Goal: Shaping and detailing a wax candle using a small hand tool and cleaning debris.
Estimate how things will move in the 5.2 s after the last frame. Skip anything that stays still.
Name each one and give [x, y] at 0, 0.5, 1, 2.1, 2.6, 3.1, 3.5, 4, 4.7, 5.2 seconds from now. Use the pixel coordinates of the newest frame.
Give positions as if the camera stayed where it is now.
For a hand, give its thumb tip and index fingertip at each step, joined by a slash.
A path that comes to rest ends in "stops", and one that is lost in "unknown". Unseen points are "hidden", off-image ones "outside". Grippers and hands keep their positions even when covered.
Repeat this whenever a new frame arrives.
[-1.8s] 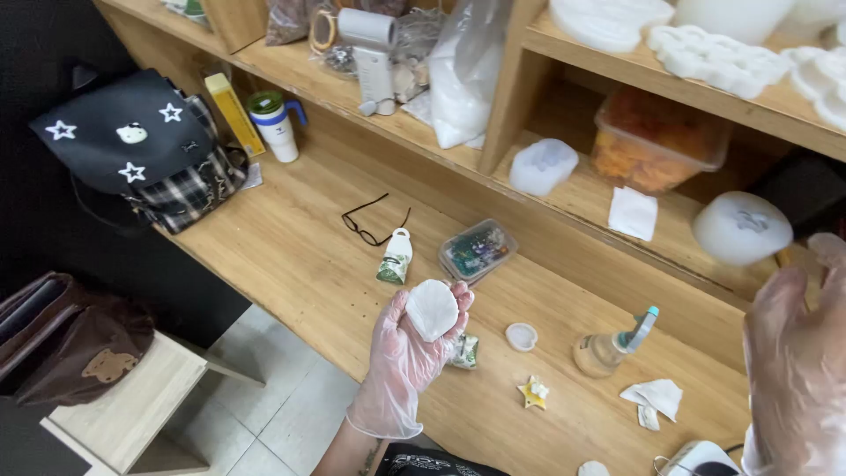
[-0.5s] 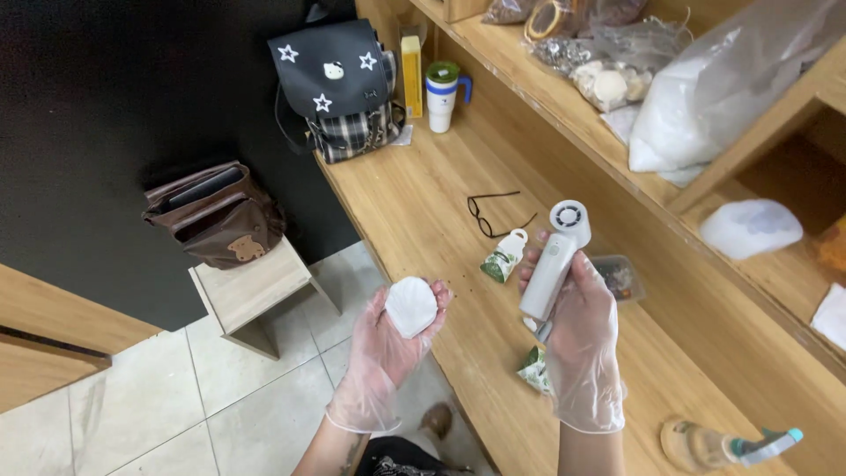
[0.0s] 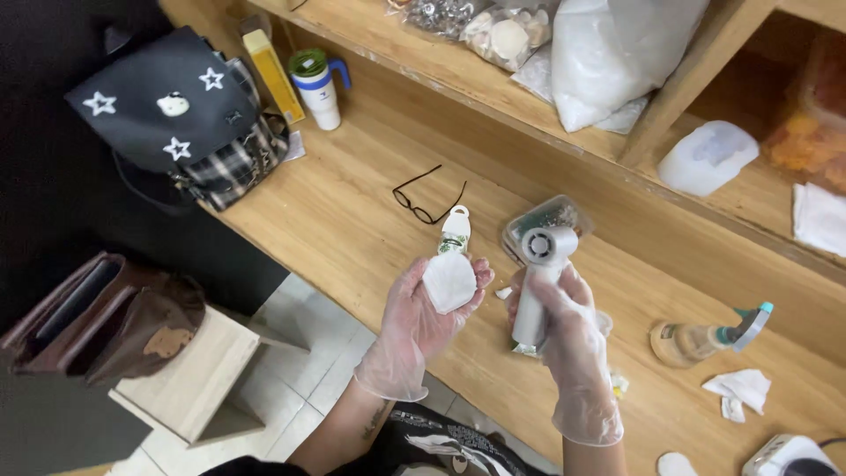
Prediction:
white wax piece: [449, 282] [444, 233] [455, 235] [436, 226] [437, 226] [438, 229] [438, 232] [441, 231] [444, 234] [443, 241]
gray handheld blower fan: [542, 267] [502, 246] [496, 248] [462, 288] [457, 283] [456, 273] [438, 273] [464, 267] [458, 261] [455, 269]
left hand: [421, 256]/[469, 257] [432, 198]/[468, 209] [451, 198]/[485, 221] [439, 190]/[473, 214] [441, 190]/[473, 216] [443, 195]/[474, 219] [443, 194]/[475, 221] [444, 192]/[476, 219] [449, 196]/[480, 224] [451, 206]/[481, 235]
right hand: [538, 277]/[530, 267] [480, 257]/[525, 255] [483, 258]/[518, 262] [443, 282]/[463, 282] [438, 277]/[463, 278] [440, 268]/[458, 272] [424, 272]/[443, 264] [452, 272]/[472, 263] [448, 268]/[467, 257] [442, 273]/[462, 263]

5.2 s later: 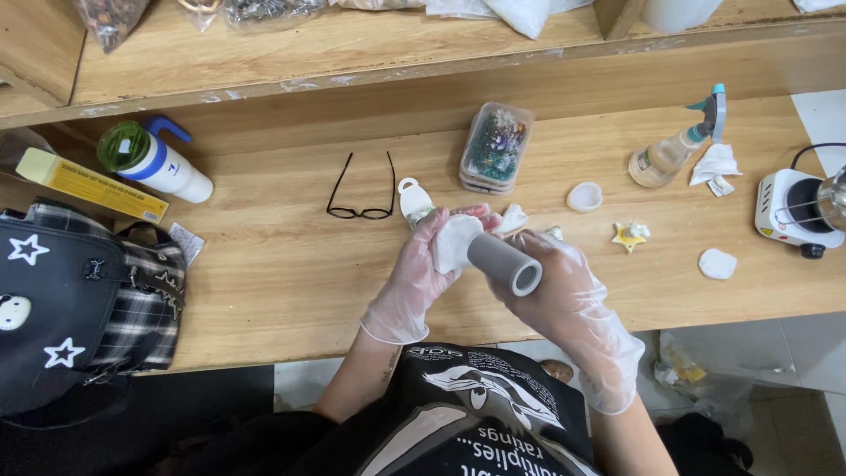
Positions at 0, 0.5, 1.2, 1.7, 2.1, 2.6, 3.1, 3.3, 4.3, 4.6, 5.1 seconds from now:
white wax piece: [455, 242] [444, 234] [442, 233] [443, 216] [450, 222] [455, 228] [458, 229] [457, 228] [453, 229] stops
gray handheld blower fan: [505, 264] [513, 256] [506, 266] [522, 268] [523, 253] [508, 246] [521, 244] [516, 254] [500, 256] [514, 237] [502, 241]
left hand: [438, 204]/[484, 209] [424, 196]/[468, 200] [423, 195]/[468, 200] [405, 192]/[457, 186] [417, 199]/[462, 188] [431, 207]/[468, 192] [431, 205]/[472, 194] [431, 203]/[472, 194] [430, 203]/[471, 197] [419, 199]/[462, 192] [423, 201]/[463, 193]
right hand: [492, 276]/[502, 252] [502, 269]/[506, 244] [501, 283]/[507, 259] [505, 282]/[511, 260] [507, 266]/[517, 244] [494, 259]/[504, 240] [503, 260]/[511, 236] [500, 264]/[511, 241] [492, 270]/[498, 254] [507, 251]/[516, 231] [499, 254]/[507, 234]

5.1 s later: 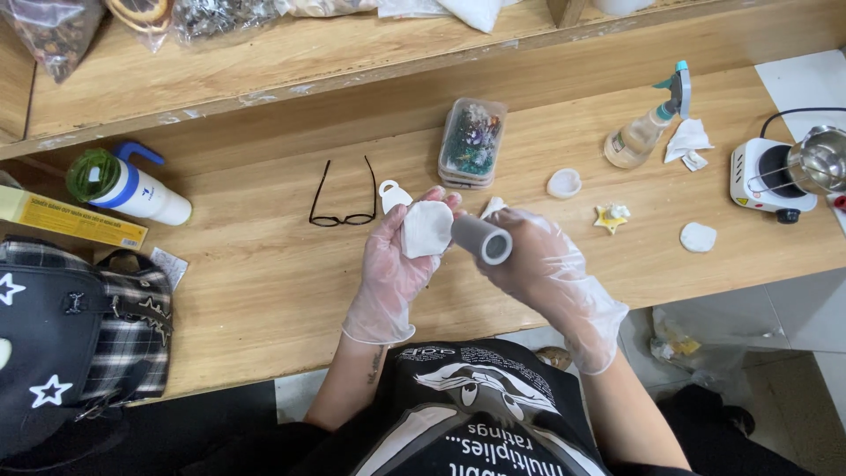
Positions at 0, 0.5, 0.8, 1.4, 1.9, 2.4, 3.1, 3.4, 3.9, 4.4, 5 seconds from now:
white wax piece: [427, 229] [425, 228] [435, 230] [426, 221] [435, 222] [438, 225] [435, 226] [430, 223] [447, 237] [418, 218] [410, 208]
gray handheld blower fan: [481, 238] [468, 253] [491, 226] [483, 249] [483, 256] [475, 242] [484, 230] [470, 250] [483, 223] [485, 231] [475, 243]
left hand: [398, 204]/[439, 194] [397, 203]/[439, 194] [408, 205]/[448, 196] [397, 195]/[439, 185] [408, 198]/[449, 188] [417, 201]/[459, 195] [409, 200]/[451, 192] [404, 200]/[445, 191] [426, 208]/[465, 200] [388, 193]/[430, 182] [380, 184]/[419, 172]
right hand: [479, 252]/[485, 231] [471, 266]/[474, 241] [489, 242]/[495, 221] [483, 262]/[490, 238] [479, 268]/[484, 249] [469, 256]/[476, 233] [480, 242]/[485, 225] [468, 266]/[472, 245] [479, 245]/[487, 218] [481, 244]/[487, 223] [472, 255]/[478, 234]

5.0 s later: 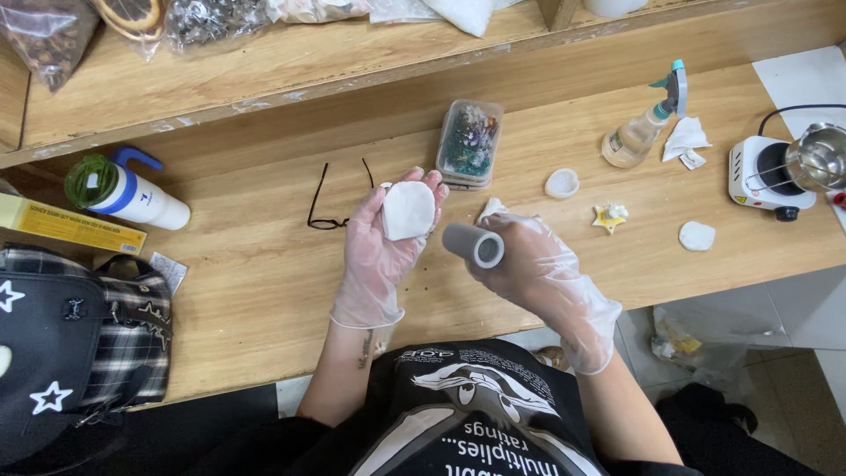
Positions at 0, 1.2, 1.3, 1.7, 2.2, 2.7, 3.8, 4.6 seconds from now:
white wax piece: [408, 210] [433, 224] [421, 218] [446, 243] [433, 228] [415, 214] [436, 233] [427, 223]
gray handheld blower fan: [473, 245] [470, 242] [472, 242] [478, 228] [490, 218] [467, 248] [467, 239] [467, 248]
left hand: [378, 187]/[417, 174] [409, 203]/[450, 192] [393, 194]/[432, 184] [429, 212]/[467, 204] [404, 202]/[447, 193] [386, 188]/[425, 179] [422, 209]/[461, 201] [403, 199]/[445, 192]
right hand: [471, 256]/[477, 236] [464, 257]/[470, 236] [467, 255]/[477, 233] [475, 246]/[480, 222] [485, 233]/[493, 217] [464, 261]/[472, 239] [464, 253]/[467, 225] [466, 262]/[471, 243]

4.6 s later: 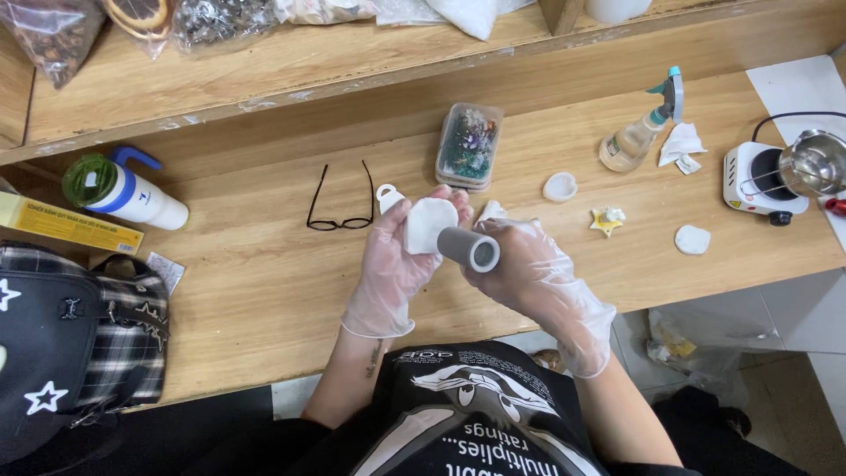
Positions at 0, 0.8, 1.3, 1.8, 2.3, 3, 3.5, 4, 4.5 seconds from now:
white wax piece: [428, 223] [405, 210] [429, 221] [442, 236] [430, 226] [421, 227] [404, 216] [437, 233] [439, 237]
gray handheld blower fan: [468, 249] [492, 234] [474, 247] [479, 231] [490, 223] [488, 221] [467, 245] [464, 246] [484, 225]
left hand: [405, 199]/[447, 193] [377, 187]/[415, 175] [405, 197]/[446, 190] [425, 208]/[465, 203] [403, 197]/[444, 191] [395, 200]/[436, 194] [375, 192]/[415, 181] [423, 209]/[463, 205] [414, 209]/[454, 204]
right hand: [467, 262]/[472, 243] [487, 250]/[496, 230] [470, 262]/[476, 240] [475, 249]/[480, 223] [487, 240]/[493, 221] [483, 236]/[492, 218] [468, 256]/[475, 234] [465, 259]/[466, 231] [480, 241]/[486, 223]

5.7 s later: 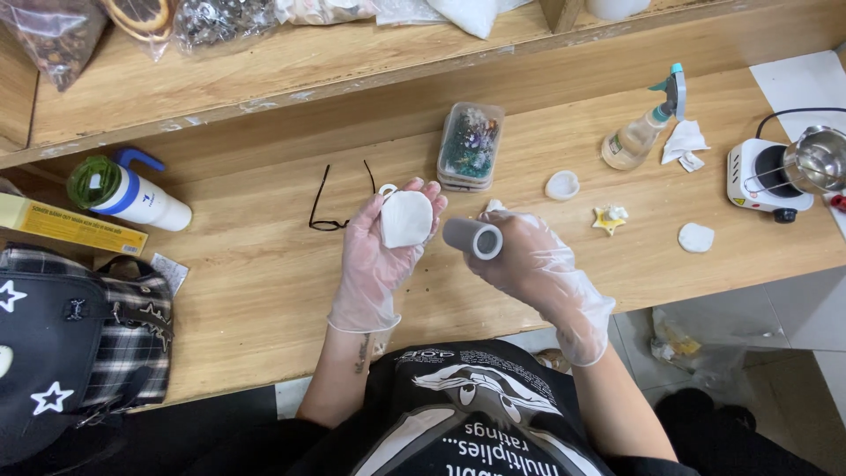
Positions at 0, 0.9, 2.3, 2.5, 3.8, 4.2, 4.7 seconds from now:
white wax piece: [406, 219] [427, 229] [431, 225] [433, 223] [428, 224] [417, 234] [377, 246]
gray handheld blower fan: [473, 238] [475, 227] [480, 232] [479, 242] [470, 243] [468, 242] [443, 243]
left hand: [380, 194]/[417, 184] [403, 202]/[444, 196] [403, 198]/[442, 191] [402, 197]/[446, 190] [400, 198]/[443, 192] [383, 213]/[423, 197] [347, 237]/[377, 211]
right hand: [470, 252]/[479, 231] [471, 243]/[479, 226] [477, 250]/[483, 232] [477, 259]/[483, 239] [467, 261]/[474, 243] [463, 260]/[468, 240] [435, 266]/[444, 248]

